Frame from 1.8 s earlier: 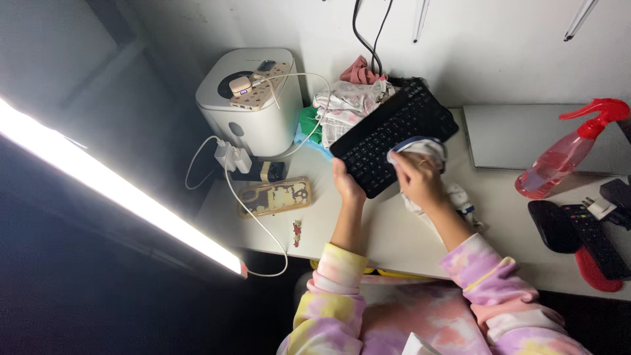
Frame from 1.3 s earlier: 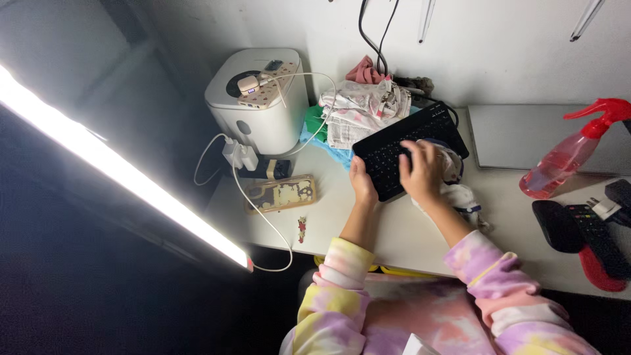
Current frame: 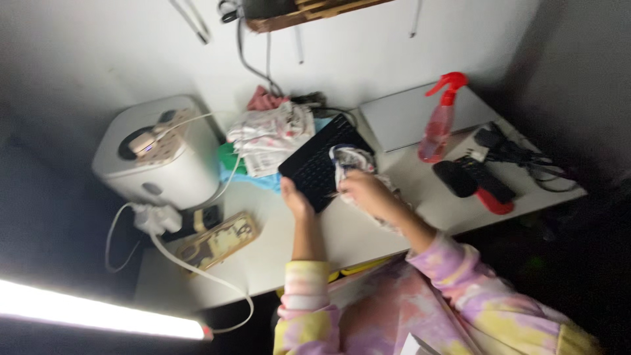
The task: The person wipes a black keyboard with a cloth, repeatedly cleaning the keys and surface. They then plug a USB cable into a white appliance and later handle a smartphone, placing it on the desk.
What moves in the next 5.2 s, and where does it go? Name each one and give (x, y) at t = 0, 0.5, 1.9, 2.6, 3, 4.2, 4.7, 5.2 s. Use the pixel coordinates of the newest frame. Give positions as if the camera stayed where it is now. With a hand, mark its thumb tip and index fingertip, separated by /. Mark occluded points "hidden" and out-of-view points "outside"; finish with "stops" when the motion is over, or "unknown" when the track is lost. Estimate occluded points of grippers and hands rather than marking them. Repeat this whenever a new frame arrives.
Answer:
small red beaded charm: (401, 204) (495, 159) (493, 174) stops
clear cartoon phone case: (217, 244) (217, 244) (217, 244) (216, 240) (218, 206) (229, 206) (225, 217) (233, 182)
purple smartphone: hidden hidden hidden hidden (205, 247) (205, 247) (205, 247) (218, 239)
left hand: (284, 178)/(291, 170) (279, 178)/(284, 168) (283, 180)/(287, 176) (278, 179)/(283, 172) (275, 179)/(270, 174) (242, 213)/(218, 193) (220, 230)/(185, 237) (245, 229)/(225, 223)
right hand: (345, 196)/(340, 189) (498, 164)/(505, 165) (295, 214)/(290, 206) (251, 234)/(250, 231) (256, 196)/(259, 192) (268, 221)/(247, 188) (263, 224)/(247, 196) (254, 210)/(256, 193)

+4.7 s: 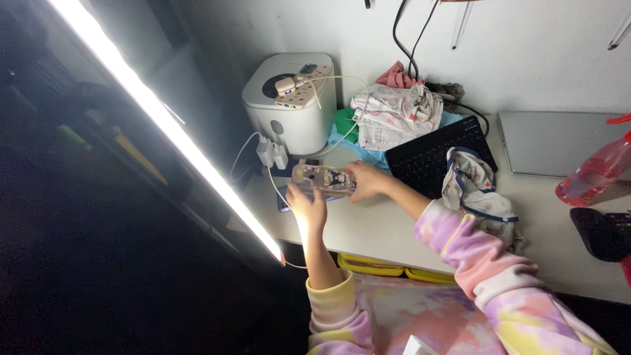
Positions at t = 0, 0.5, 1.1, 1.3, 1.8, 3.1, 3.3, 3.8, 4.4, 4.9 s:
clear cartoon phone case: (324, 179) (349, 150) (343, 190) (341, 198) (342, 201) (334, 203) (334, 203) (333, 205) (334, 202) (344, 207)
purple smartphone: (304, 196) (314, 194) (333, 204) (341, 202) (344, 203) (336, 203) (337, 203) (336, 205) (338, 203) (348, 207)
left hand: (316, 188)/(287, 181) (333, 198)/(319, 185) (336, 204)/(337, 198) (310, 199)/(306, 188) (316, 195)/(313, 197) (318, 194)/(313, 185) (316, 188)/(311, 187) (315, 187)/(312, 189) (314, 186)/(306, 187) (315, 187)/(311, 186)
right hand: (352, 200)/(348, 170) (355, 183)/(360, 169) (354, 219)/(365, 192) (352, 225)/(371, 194) (352, 229)/(364, 189) (337, 224)/(342, 187) (337, 225)/(341, 188) (337, 226)/(341, 190) (338, 220)/(342, 187) (366, 231)/(366, 191)

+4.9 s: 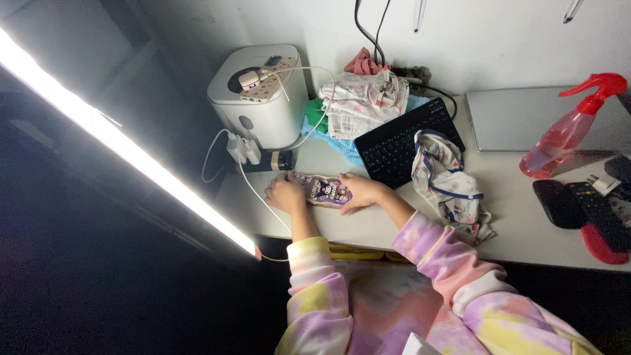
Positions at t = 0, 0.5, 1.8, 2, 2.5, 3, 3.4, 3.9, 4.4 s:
left hand: (290, 174)/(286, 173) (294, 173)/(291, 172) (354, 180)/(345, 175) (355, 181)/(345, 175) (355, 181)/(346, 175) (360, 178)/(348, 178) (360, 177)/(348, 177) (361, 179)/(347, 178) (343, 166)/(334, 163)
right hand: (343, 212)/(342, 173) (344, 214)/(341, 177) (354, 208)/(339, 203) (355, 208)/(341, 205) (353, 209)/(340, 203) (352, 210)/(339, 204) (354, 207)/(339, 202) (354, 209)/(339, 206) (352, 208)/(342, 201)

